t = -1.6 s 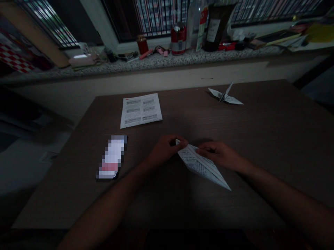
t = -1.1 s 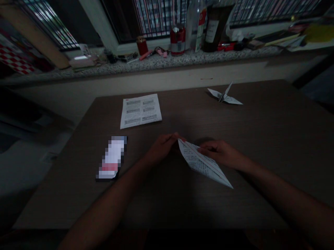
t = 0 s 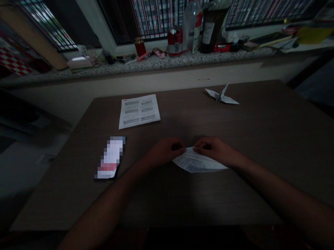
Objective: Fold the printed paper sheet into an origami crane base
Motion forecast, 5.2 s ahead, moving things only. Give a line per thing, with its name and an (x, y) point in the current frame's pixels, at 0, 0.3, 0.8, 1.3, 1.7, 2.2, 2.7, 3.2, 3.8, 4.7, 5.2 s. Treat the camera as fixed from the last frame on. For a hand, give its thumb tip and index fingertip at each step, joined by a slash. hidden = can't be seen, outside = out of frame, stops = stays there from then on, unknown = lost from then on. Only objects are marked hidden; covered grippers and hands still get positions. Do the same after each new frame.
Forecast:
partly folded printed paper sheet: (196, 160) (195, 166) (194, 166) (190, 158) (192, 167) (192, 165) (191, 163) (192, 147) (190, 147) (187, 144) (189, 147)
left hand: (184, 151)/(185, 152) (189, 153)/(188, 155) (189, 153)/(188, 155) (185, 149)/(184, 149) (189, 153)/(189, 153) (187, 152)/(187, 152) (186, 150)/(183, 151) (181, 143)/(179, 143) (182, 150)/(186, 134) (175, 140)/(177, 138) (175, 143)/(184, 140)
right hand: (193, 150)/(194, 152) (190, 152)/(192, 156) (191, 152)/(192, 156) (196, 150)/(197, 152) (195, 153)/(195, 156) (197, 149)/(198, 152) (200, 144)/(201, 148) (198, 143)/(199, 146) (198, 142)/(196, 144) (194, 144)/(189, 136) (198, 142)/(191, 139)

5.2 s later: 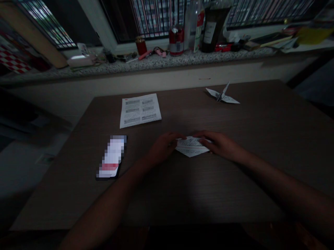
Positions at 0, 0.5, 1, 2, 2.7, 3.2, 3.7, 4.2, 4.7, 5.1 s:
partly folded printed paper sheet: (190, 146) (192, 144) (193, 146) (199, 148) (200, 152) (192, 140) (193, 146) (190, 147) stops
left hand: (177, 142)/(186, 139) (182, 143)/(186, 140) (182, 141)/(184, 136) (183, 133)/(186, 133) (183, 137)/(186, 135) (182, 136)/(181, 137) (189, 150)/(190, 141) (190, 148)/(188, 142) (189, 148)/(186, 142) (190, 145)/(186, 143)
right hand: (200, 141)/(192, 138) (202, 138)/(194, 136) (200, 140)/(195, 136) (197, 145)/(197, 144) (196, 147)/(197, 149) (199, 144)/(197, 139) (202, 146)/(199, 143) (201, 141)/(200, 136) stops

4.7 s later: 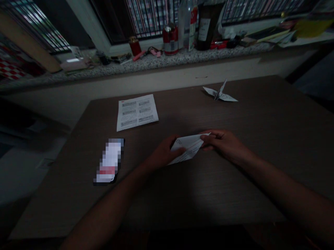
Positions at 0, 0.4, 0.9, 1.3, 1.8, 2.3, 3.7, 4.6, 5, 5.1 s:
left hand: (186, 150)/(183, 143) (188, 147)/(184, 144) (187, 148)/(184, 143) (186, 147)/(183, 143) (187, 149)/(184, 144) (184, 150)/(181, 142) (180, 161)/(187, 153) (177, 160)/(186, 152) (179, 158)/(188, 150) (179, 157)/(187, 150)
right hand: (200, 137)/(197, 136) (199, 137)/(196, 137) (201, 136)/(198, 139) (204, 131)/(197, 137) (201, 136)/(199, 145) (200, 137)/(201, 143) (183, 161)/(178, 141) (202, 153)/(198, 132) (192, 152)/(185, 136) (190, 152)/(182, 139)

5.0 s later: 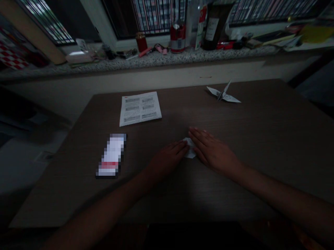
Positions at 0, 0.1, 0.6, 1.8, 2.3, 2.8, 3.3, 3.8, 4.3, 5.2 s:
left hand: (181, 155)/(189, 148) (181, 155)/(189, 148) (187, 162)/(188, 143) (174, 165)/(178, 148) (174, 156)/(178, 149) (177, 156)/(180, 151) (175, 148)/(178, 145) (175, 147)/(180, 140) (179, 153)/(184, 145) (183, 154)/(181, 143)
right hand: (194, 149)/(188, 134) (192, 150)/(185, 137) (189, 153)/(183, 137) (205, 149)/(202, 130) (200, 152)/(192, 142) (202, 154)/(192, 147) (204, 145)/(196, 142) (202, 140)/(195, 136) (200, 145)/(194, 138) (194, 154)/(188, 145)

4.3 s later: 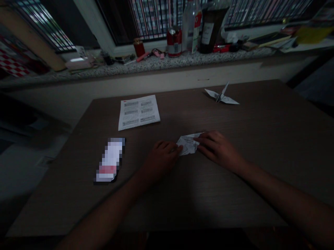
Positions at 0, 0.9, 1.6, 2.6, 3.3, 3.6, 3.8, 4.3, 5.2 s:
left hand: (178, 157)/(183, 148) (182, 157)/(179, 146) (178, 155)/(182, 147) (186, 167)/(187, 149) (185, 164)/(188, 150) (185, 162)/(188, 149) (185, 161)/(188, 149) (182, 163)/(187, 149) (178, 152)/(182, 149)
right hand: (199, 148)/(193, 141) (193, 157)/(187, 149) (197, 151)/(194, 148) (194, 164)/(188, 152) (194, 163)/(188, 152) (195, 167)/(188, 154) (197, 166)/(190, 158) (199, 162)/(193, 155) (197, 150)/(188, 147)

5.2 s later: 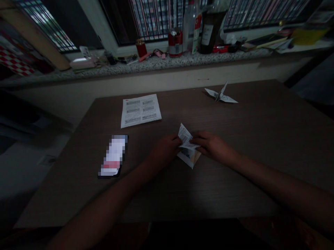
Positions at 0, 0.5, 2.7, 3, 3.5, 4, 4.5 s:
partly folded printed paper sheet: (188, 147) (188, 146) (187, 140) (188, 143) (192, 146) stops
right hand: (196, 146)/(188, 144) (195, 145)/(189, 143) (189, 142)/(188, 137) (191, 142)/(186, 133) (193, 143)/(189, 134) (192, 141)/(188, 133) (196, 141)/(193, 137)

